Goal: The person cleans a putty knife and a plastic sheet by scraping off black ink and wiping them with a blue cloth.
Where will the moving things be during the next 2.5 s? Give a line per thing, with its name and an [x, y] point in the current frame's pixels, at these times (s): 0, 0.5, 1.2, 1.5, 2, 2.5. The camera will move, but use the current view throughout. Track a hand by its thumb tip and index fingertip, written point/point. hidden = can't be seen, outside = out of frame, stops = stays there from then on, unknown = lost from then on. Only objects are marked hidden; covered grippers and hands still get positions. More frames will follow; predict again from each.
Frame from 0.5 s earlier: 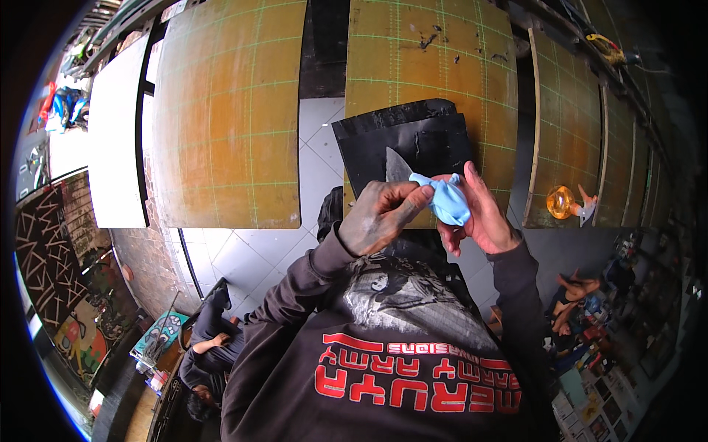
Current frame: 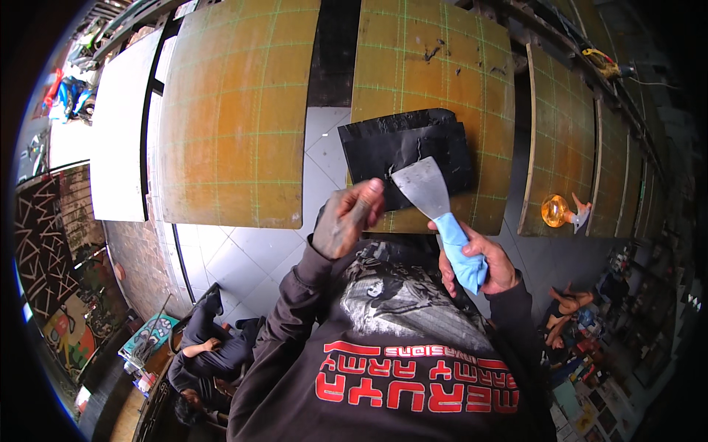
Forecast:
putty knife with blue cloth-wrapped handle: [440, 219] [493, 233] [462, 243] [442, 241] [449, 225] [484, 215]
black ink-smeared plastic sheet: [406, 155] [405, 157] [278, 112] [208, 126] [200, 150] [188, 159]
left hand: [377, 182]/[373, 213] [367, 165]/[341, 155] [253, 167]/[252, 155] [212, 186]/[218, 176] [218, 200]/[211, 192] [192, 217]/[194, 201]
right hand: [468, 248]/[436, 227] [486, 256]/[495, 236] [458, 271]/[466, 241] [442, 262]/[445, 235] [454, 246]/[452, 216] [479, 233]/[497, 211]

